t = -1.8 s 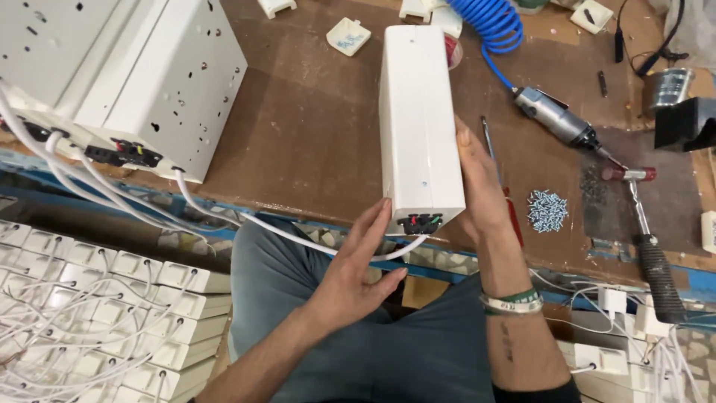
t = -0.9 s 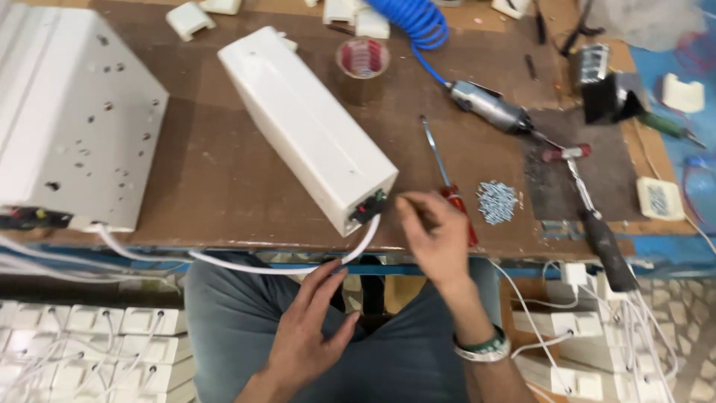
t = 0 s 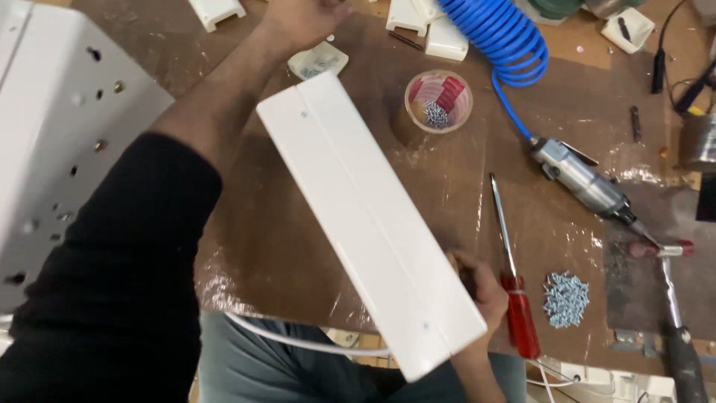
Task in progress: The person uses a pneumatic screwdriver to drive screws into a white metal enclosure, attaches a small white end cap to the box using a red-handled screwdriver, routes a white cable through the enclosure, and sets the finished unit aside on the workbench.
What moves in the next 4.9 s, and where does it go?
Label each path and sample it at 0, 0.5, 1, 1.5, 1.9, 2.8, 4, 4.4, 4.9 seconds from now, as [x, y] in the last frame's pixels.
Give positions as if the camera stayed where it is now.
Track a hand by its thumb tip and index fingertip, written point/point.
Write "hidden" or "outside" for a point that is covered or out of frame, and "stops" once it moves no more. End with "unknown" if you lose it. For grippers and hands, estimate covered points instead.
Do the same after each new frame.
small white end cap: [407, 16] [428, 11] [417, 189] outside outside outside outside outside outside
left hand: [346, 7]/[338, 6] [432, 30]/[420, 17] unknown
right hand: [444, 271]/[450, 256] [451, 273]/[452, 270] [452, 258]/[456, 257] [489, 388]/[488, 373] [581, 389]/[589, 376] [566, 378]/[570, 364] [564, 367]/[567, 352] [566, 360]/[559, 346] [571, 359]/[573, 348]

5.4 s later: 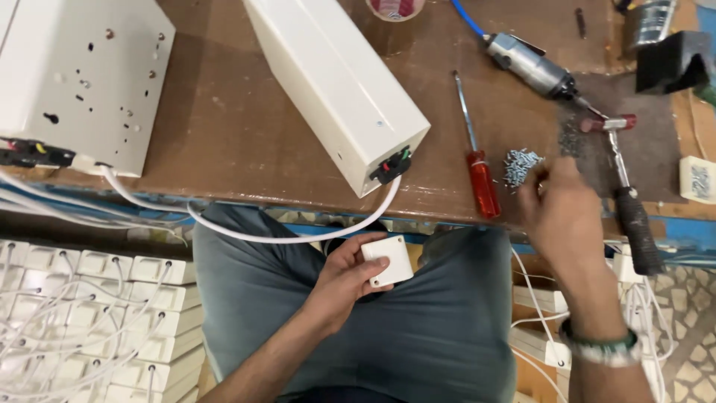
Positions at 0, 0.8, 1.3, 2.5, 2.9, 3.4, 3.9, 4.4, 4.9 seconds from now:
small white end cap: [387, 261] [388, 260] [390, 258] [381, 232] [380, 240] [377, 268] [380, 268] [375, 236] [388, 218]
red-handled screwdriver: [474, 147] [474, 147] [474, 147] [474, 147] [474, 147] [474, 147] [474, 147] [473, 166] [478, 290]
small silver screw: hidden [401, 239] [402, 237] [389, 205] [390, 214] [383, 247] [385, 249] hidden hidden
small silver screw: hidden hidden hidden [383, 259] [377, 267] [373, 291] [380, 287] hidden hidden
left hand: [384, 260]/[386, 239] [389, 265]/[390, 237] [380, 257]/[391, 237] [369, 230]/[373, 216] [367, 238]/[370, 221] [345, 252]/[372, 255] [358, 253]/[388, 261] [355, 236]/[373, 235] [378, 221]/[379, 218]
right hand: [524, 182]/[537, 176] [409, 245]/[412, 237] [489, 181]/[485, 162] [386, 263]/[390, 252] [407, 246]/[412, 226] [379, 263]/[383, 237] [422, 210]/[444, 191] [475, 199]/[478, 178] [500, 325]/[503, 297]

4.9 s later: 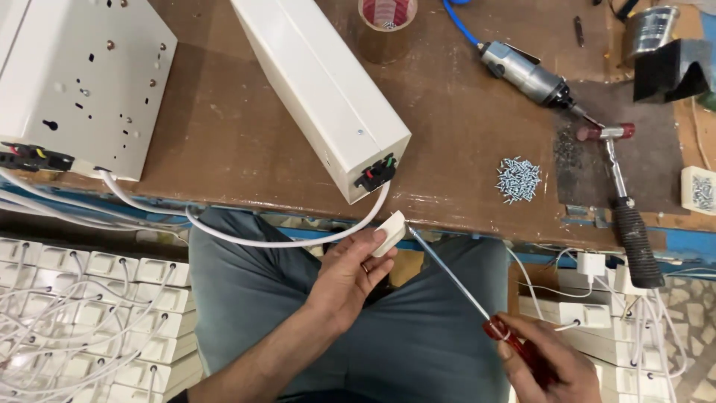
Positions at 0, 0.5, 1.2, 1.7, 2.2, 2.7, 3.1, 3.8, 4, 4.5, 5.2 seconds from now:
small white end cap: [388, 234] [397, 207] [392, 173] [388, 171] [384, 173] [383, 176] [382, 178] [390, 173] stops
red-handled screwdriver: [481, 310] [484, 290] [484, 257] [488, 254] [492, 258] [486, 263] [486, 263] [497, 262] [568, 286] [583, 332] outside
left hand: [377, 236]/[380, 233] [388, 217]/[384, 210] [394, 182]/[389, 180] [380, 188]/[380, 191] [372, 190]/[379, 190] [372, 192]/[379, 188] [373, 193]/[380, 190] [360, 197]/[380, 188] [351, 199]/[380, 190] [346, 210]/[375, 211] [348, 208]/[376, 212]
right hand: [501, 349]/[505, 319] [494, 326]/[508, 297] [495, 290]/[511, 260] [501, 289]/[511, 272] [524, 289]/[517, 284] [501, 294]/[503, 288] [504, 284]/[504, 288] [517, 292]/[513, 285] [567, 335]/[566, 320] outside outside

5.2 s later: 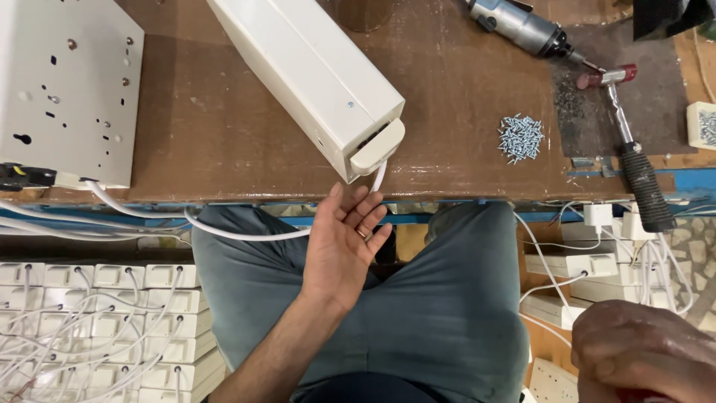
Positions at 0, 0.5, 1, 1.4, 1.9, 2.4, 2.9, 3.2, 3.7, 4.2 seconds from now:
small white end cap: [378, 147] [378, 147] [378, 148] [377, 142] [365, 143] [359, 144] [375, 141] stops
red-handled screwdriver: [632, 395] [621, 304] [439, 269] [437, 255] [427, 235] [437, 238] [439, 250] [434, 253] [424, 255] [430, 250]
left hand: [335, 190]/[365, 191] [336, 195]/[364, 194] [350, 178]/[371, 173] [351, 158]/[376, 155] [348, 152]/[370, 147] [336, 152]/[360, 150] [378, 193]/[401, 190] [383, 191]/[402, 195] [381, 193]/[398, 199] [385, 190]/[400, 201]
right hand: [577, 379]/[617, 374] [618, 321]/[564, 302] [449, 300]/[462, 286] [444, 286]/[453, 275] [440, 268]/[455, 248] [450, 270]/[459, 253] [461, 275]/[455, 258] [463, 293]/[461, 278] [456, 295]/[445, 298] [466, 284]/[436, 300]

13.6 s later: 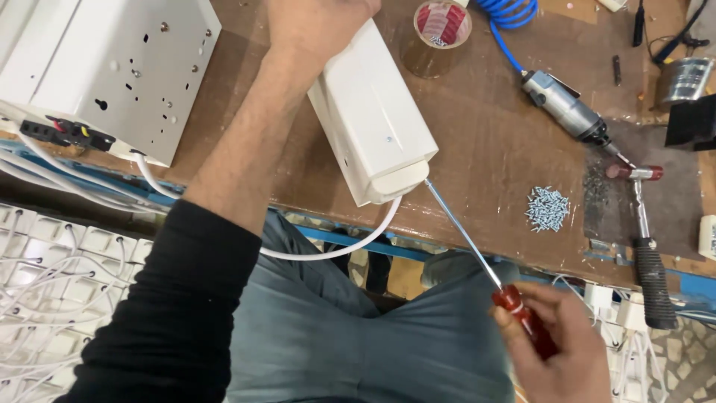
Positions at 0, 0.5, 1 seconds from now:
red-handled screwdriver: [491, 273] [507, 273] [503, 267]
right hand: [502, 317]/[509, 295] [535, 301]/[532, 289] [518, 303]/[540, 276]

